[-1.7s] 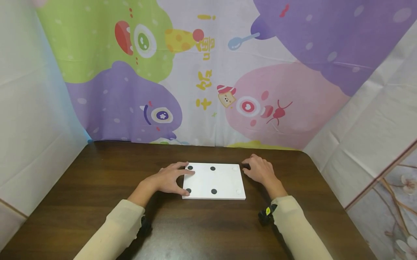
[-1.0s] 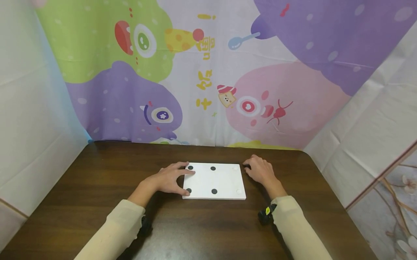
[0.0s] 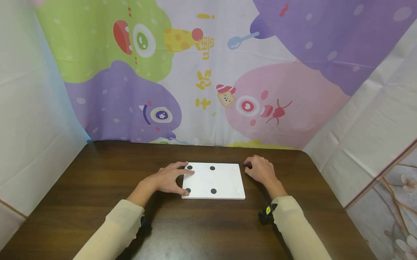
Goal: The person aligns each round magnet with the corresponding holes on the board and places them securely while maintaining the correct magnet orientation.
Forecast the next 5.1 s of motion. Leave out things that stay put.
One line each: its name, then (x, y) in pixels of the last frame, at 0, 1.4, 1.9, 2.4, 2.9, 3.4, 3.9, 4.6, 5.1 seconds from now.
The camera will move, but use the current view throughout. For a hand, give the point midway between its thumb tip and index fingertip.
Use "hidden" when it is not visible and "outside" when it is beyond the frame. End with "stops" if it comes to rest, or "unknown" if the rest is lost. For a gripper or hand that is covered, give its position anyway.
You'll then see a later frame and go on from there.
round black magnet: (249, 166) (248, 166) (247, 167) (245, 168) (243, 171) (242, 174) (241, 177) (240, 181) (239, 185)
right hand: (242, 165) (241, 165) (240, 167) (239, 169) (237, 171) (236, 173) (235, 176) (234, 180) (234, 184)

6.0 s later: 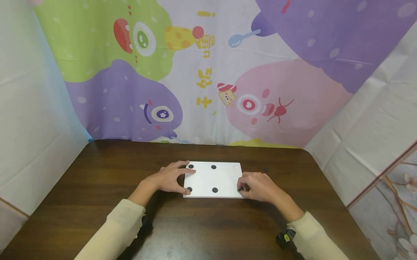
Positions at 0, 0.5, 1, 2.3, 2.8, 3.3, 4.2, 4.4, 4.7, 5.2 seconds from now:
right hand: (237, 189) (236, 189) (236, 189) (235, 189) (238, 185) (242, 181) (249, 173) (250, 172) (252, 170) (255, 167)

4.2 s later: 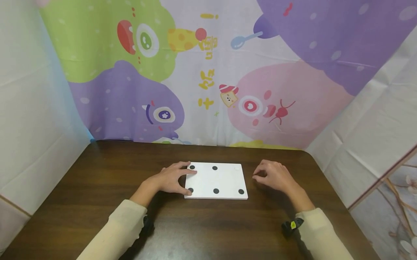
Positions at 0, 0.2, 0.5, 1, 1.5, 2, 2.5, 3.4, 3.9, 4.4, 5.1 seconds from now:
right hand: (250, 174) (252, 173) (254, 171) (256, 168) (258, 167) (260, 169) (260, 170) (261, 171) (262, 172) (261, 169) (255, 167)

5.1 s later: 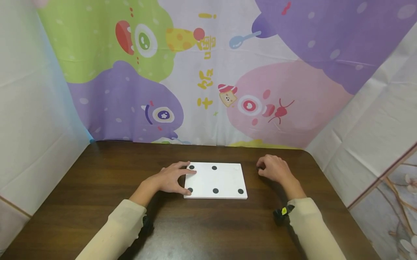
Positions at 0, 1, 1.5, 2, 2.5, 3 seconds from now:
round black magnet: (261, 167) (251, 165) (244, 165) (238, 166) (238, 166) hidden
right hand: (254, 167) (244, 165) (239, 164) (233, 165) (233, 166) unknown

